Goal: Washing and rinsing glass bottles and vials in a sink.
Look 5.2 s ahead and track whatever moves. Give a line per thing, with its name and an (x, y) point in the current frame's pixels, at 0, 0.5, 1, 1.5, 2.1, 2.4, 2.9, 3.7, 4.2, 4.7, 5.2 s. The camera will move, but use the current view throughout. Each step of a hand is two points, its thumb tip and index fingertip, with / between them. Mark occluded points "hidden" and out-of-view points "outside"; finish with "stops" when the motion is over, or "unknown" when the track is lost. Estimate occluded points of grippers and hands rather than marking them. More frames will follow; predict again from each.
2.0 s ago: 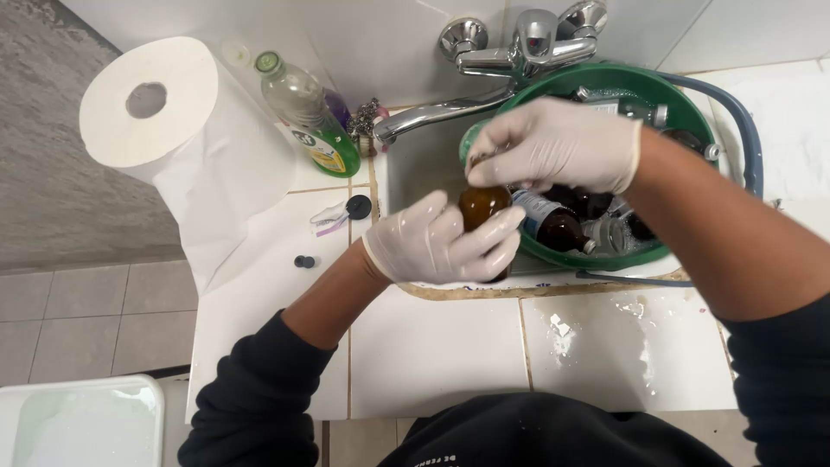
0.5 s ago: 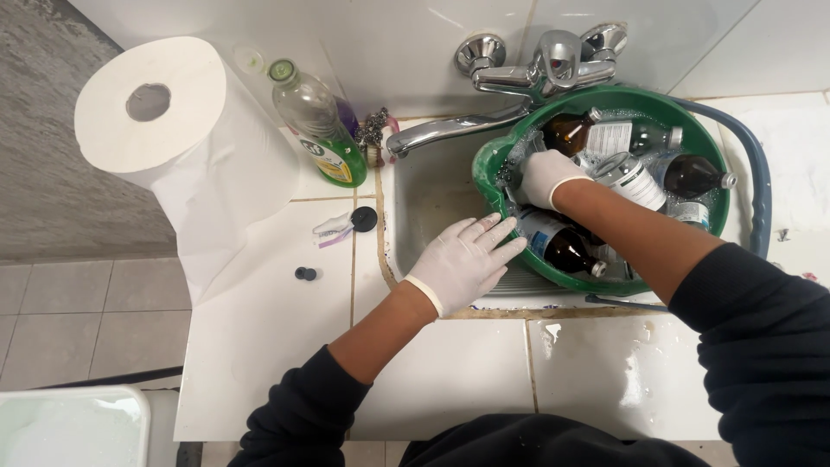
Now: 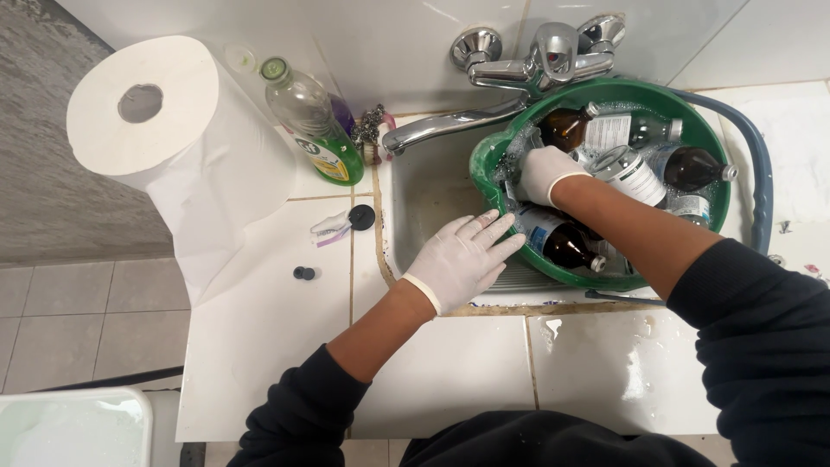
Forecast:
unlabeled amber glass bottle: hidden hidden hidden hidden (528, 162) (545, 155) (586, 154) (615, 170) (615, 158) (636, 129) (626, 136)
left hand: (501, 265)/(519, 238) (501, 265)/(518, 238) (501, 266)/(518, 239) (501, 265)/(520, 238) (503, 265)/(520, 236) (508, 267)/(520, 235) (609, 189)/(584, 145) (512, 141)/(517, 122) (485, 200)/(475, 186) (489, 228)/(469, 207) (504, 237)/(479, 199)
right hand: (521, 195)/(526, 181) (521, 194)/(526, 182) (522, 193)/(532, 184) (519, 196)/(530, 185) (521, 180)/(524, 162) (560, 135)/(570, 122) (614, 138)/(615, 96) (590, 206)/(650, 123) (594, 187)/(617, 136) (644, 129)/(643, 100) (631, 141)/(634, 111)

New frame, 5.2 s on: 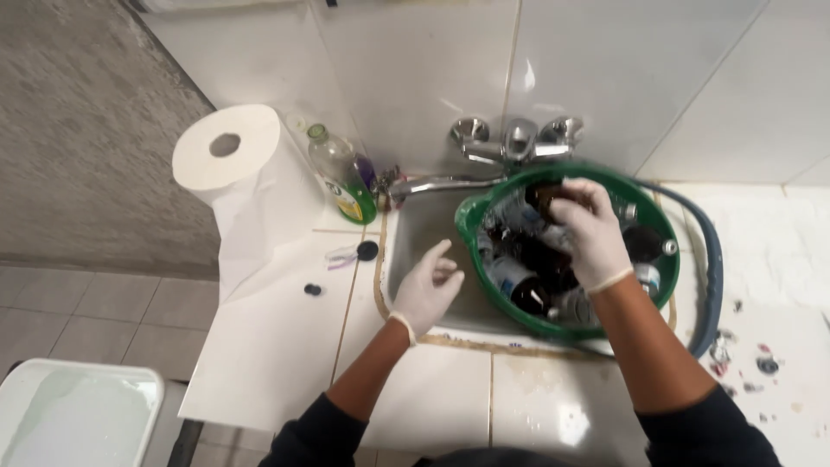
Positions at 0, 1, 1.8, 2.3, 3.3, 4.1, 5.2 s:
unlabeled amber glass bottle: (555, 204) (422, 215) (429, 194) (431, 187) (431, 190) (482, 302) hidden
left hand: (460, 276)/(447, 242) (444, 234)/(429, 204) (447, 215)/(440, 192) (451, 215)/(440, 178) (450, 220)/(439, 183) (479, 290)/(499, 290) (476, 291)/(482, 268)
right hand: (557, 207)/(564, 185) (503, 210)/(479, 218) (521, 223)/(492, 235) (519, 223)/(491, 238) (515, 225)/(486, 242) (484, 241)/(477, 253) (496, 236)/(501, 226)

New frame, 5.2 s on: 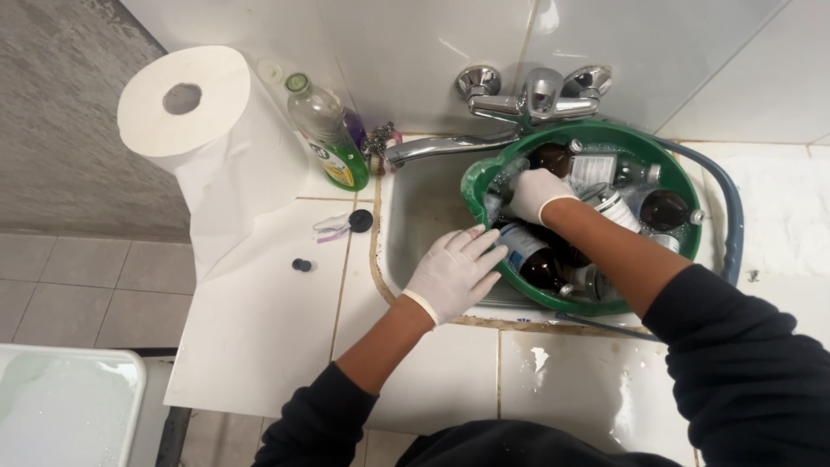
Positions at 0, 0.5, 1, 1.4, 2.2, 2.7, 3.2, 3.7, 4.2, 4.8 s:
unlabeled amber glass bottle: hidden hidden hidden hidden hidden (523, 202) (550, 187) (562, 207) (652, 173) (614, 185)
left hand: (496, 275)/(501, 250) (493, 274)/(498, 250) (493, 275)/(499, 252) (492, 275)/(499, 250) (492, 275)/(500, 251) (495, 275)/(500, 250) (570, 216)/(542, 176) (575, 225)/(579, 216) (468, 202)/(449, 176) (460, 228)/(448, 209)
right hand: (509, 209)/(513, 197) (515, 206)/(520, 203) (518, 205)/(517, 202) (517, 209)/(522, 205) (515, 208)/(519, 201) (514, 182)/(523, 165) (571, 168)/(570, 157) (548, 257)/(562, 173) (625, 174)/(673, 143) (597, 200)/(612, 161)

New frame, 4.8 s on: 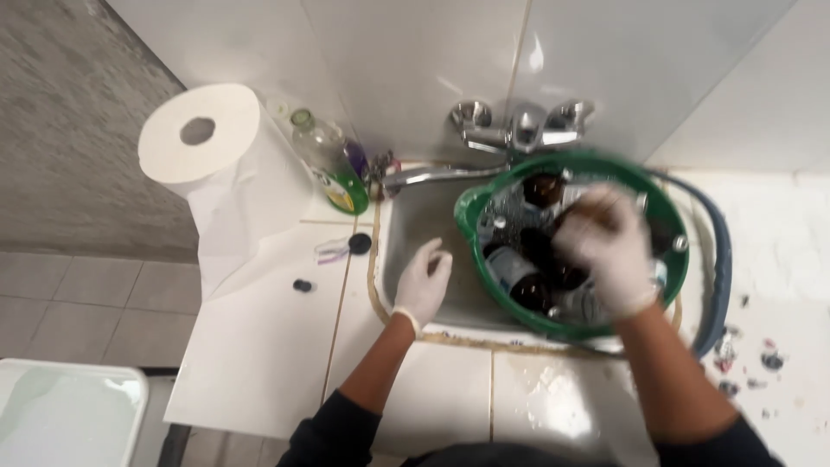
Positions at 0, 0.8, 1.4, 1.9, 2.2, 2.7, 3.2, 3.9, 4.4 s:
unlabeled amber glass bottle: (586, 221) (586, 229) (542, 230) (535, 235) (514, 240) (444, 225) (429, 190) (427, 183) (429, 183)
left hand: (447, 258)/(437, 240) (456, 281)/(450, 261) (459, 278)/(452, 251) (463, 283)/(450, 248) (490, 286)/(460, 230) (465, 248)/(452, 228) (447, 226)/(452, 201) (445, 221)/(448, 195) (446, 224)/(454, 192)
right hand: (570, 235)/(585, 198) (585, 239)/(589, 203) (561, 232)/(552, 203) (549, 254)/(550, 224) (528, 236)/(515, 217) (504, 209)/(474, 213) (541, 221)/(504, 230) (535, 225)/(499, 238) (534, 229)/(498, 241)

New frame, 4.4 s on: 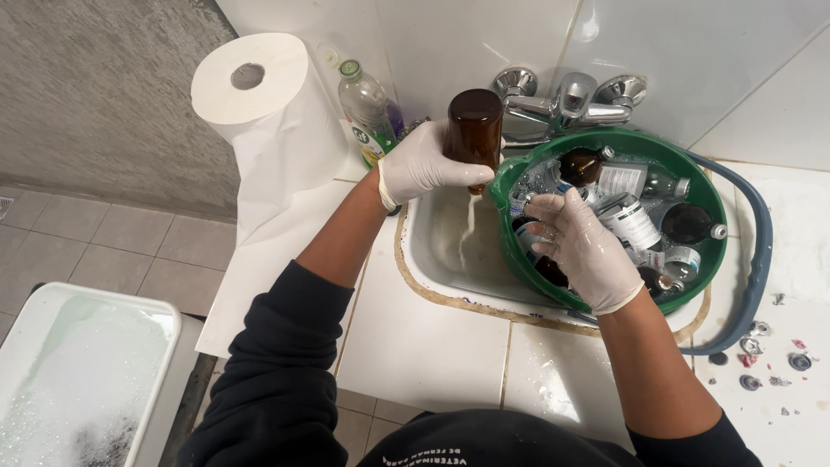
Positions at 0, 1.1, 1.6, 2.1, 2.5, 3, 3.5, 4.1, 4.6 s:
unlabeled amber glass bottle: (475, 134) (544, 260) (548, 201) (538, 201) hidden hidden hidden hidden hidden
left hand: (489, 176)/(498, 147) (536, 237)/(566, 245) (490, 196)/(532, 181) (498, 268)/(527, 251) stops
right hand: (576, 193)/(535, 204) (553, 188)/(521, 198) (566, 166)/(568, 161) (538, 194)/(545, 179) (544, 210)/(544, 203) (545, 213)/(542, 202) (547, 213)/(544, 204) (549, 213)/(544, 203) (545, 215)/(540, 198)

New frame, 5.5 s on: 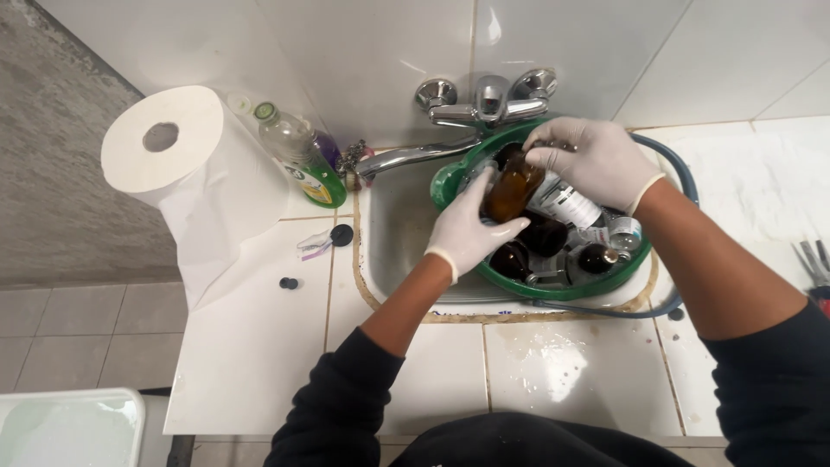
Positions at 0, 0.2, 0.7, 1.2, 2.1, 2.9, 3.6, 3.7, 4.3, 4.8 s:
unlabeled amber glass bottle: (514, 187) (517, 184) (519, 203) (528, 208) (562, 159) (444, 206) (402, 184) (403, 182) (405, 172) (405, 169)
left hand: (524, 223)/(488, 167) (533, 211)/(521, 194) (527, 212)/(532, 215) (412, 198)/(413, 185) (435, 233)/(430, 218) (465, 222)/(435, 182) (412, 201)/(410, 165) (414, 200)/(412, 162) (417, 193)/(416, 152) (417, 192)/(416, 150)
right hand: (531, 156)/(532, 147) (529, 179)/(528, 132) (504, 248)/(514, 166) (515, 233)/(524, 185) (583, 153)/(566, 137) (460, 190)/(434, 198) (487, 184)/(460, 201) (486, 185)/(460, 201) (486, 186)/(459, 204) (486, 192)/(458, 208)

